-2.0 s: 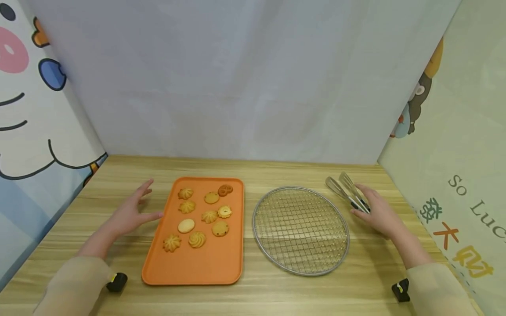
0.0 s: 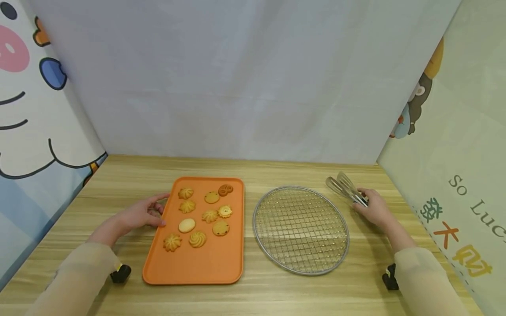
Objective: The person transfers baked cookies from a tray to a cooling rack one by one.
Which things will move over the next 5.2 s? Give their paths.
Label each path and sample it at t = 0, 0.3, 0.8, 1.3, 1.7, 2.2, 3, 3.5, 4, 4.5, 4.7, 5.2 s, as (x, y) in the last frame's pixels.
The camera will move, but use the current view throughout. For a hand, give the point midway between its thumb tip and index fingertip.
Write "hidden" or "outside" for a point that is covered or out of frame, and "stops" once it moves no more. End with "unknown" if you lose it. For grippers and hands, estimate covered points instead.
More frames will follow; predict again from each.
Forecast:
metal tongs: (357, 197) (357, 195) (354, 186) (351, 180) (345, 178) (331, 177) (302, 191) (279, 203) (267, 215) (261, 217) (260, 217) (257, 216)
right hand: (347, 193) (347, 192) (344, 184) (338, 178) (332, 175) (317, 174) (286, 189) (266, 201) (254, 213) (249, 216) stops

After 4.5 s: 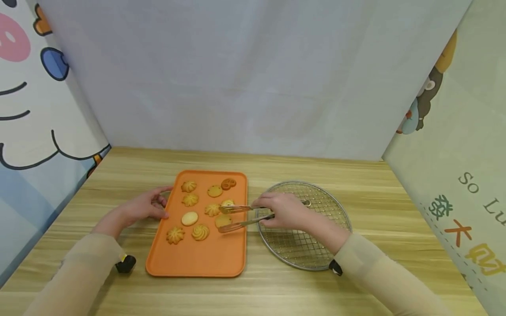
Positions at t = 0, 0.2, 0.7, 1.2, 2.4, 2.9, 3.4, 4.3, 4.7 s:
metal tongs: (265, 212) (264, 213) (261, 212) (260, 212) (263, 213) (266, 209) (279, 198) (311, 187) (321, 189)
round chocolate chip cookie: (223, 221) (223, 221) (223, 221) (222, 220) (224, 221) (225, 216) (234, 202) (265, 183) (277, 182)
right hand: (253, 211) (252, 210) (251, 210) (251, 210) (253, 213) (256, 209) (266, 198) (296, 187) (306, 188)

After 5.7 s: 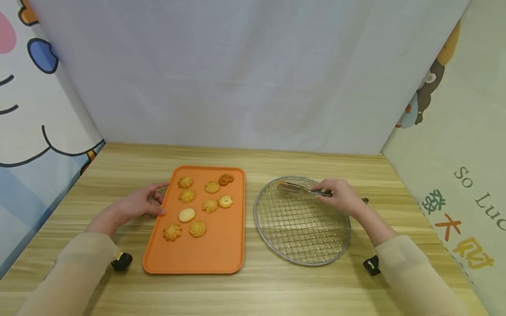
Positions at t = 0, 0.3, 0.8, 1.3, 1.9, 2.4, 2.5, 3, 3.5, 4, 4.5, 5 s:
metal tongs: (323, 193) (322, 193) (322, 192) (325, 189) (327, 182) (327, 179) (327, 179) (320, 180) (301, 190) (284, 199) (264, 212) (248, 220)
right hand: (306, 191) (305, 192) (306, 192) (310, 189) (311, 182) (310, 179) (309, 178) (302, 179) (285, 189) (268, 196) (251, 209) (237, 217)

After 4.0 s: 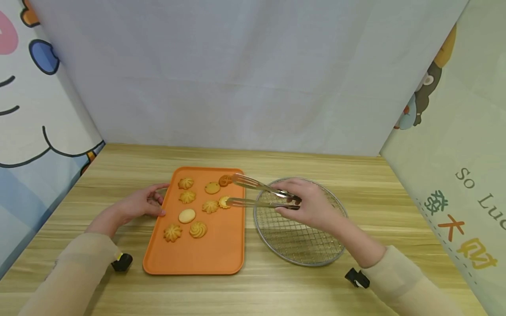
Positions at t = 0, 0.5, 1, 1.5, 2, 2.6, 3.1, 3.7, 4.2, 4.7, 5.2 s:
metal tongs: (285, 199) (264, 212) (248, 221) (242, 222) (239, 222) (239, 222) (242, 221) (247, 218) (260, 213) (275, 204) (290, 195)
round swirl cookie: (198, 230) (198, 230) (198, 230) (198, 230) (198, 230) (199, 229) (202, 228) (205, 224) (215, 217) (229, 205) (243, 194)
right hand: (268, 197) (251, 209) (237, 218) (231, 220) (229, 219) (230, 219) (232, 220) (237, 216) (247, 211) (261, 202) (275, 194)

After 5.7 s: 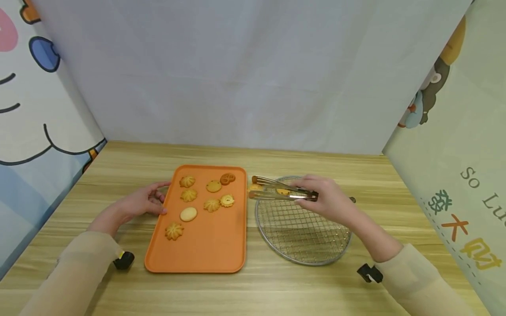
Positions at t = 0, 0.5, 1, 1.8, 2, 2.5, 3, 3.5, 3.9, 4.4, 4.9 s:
metal tongs: (302, 194) (311, 196) (315, 199) (314, 201) (314, 201) (314, 201) (311, 198) (307, 195) (298, 195) (279, 199) (256, 204)
round swirl cookie: (256, 190) (269, 191) (272, 194) (274, 200) stops
right hand: (287, 191) (295, 194) (298, 197) (298, 198) (298, 199) (297, 198) (296, 196) (292, 193) (283, 192) (264, 196) (244, 202)

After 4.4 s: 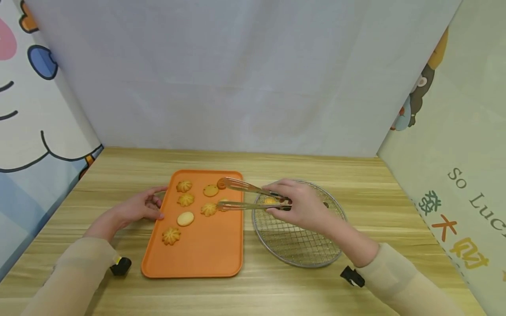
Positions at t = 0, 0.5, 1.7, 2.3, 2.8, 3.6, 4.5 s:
metal tongs: (276, 201) (253, 207) (221, 222) (216, 226) (213, 226) (214, 226) (222, 221)
flower-shaped ridged cookie: (171, 236) (171, 236) (171, 236) (171, 236) (171, 236) (172, 236) (180, 231)
right hand: (261, 198) (242, 204) (212, 220) (210, 223) (205, 223) (207, 224) (216, 219)

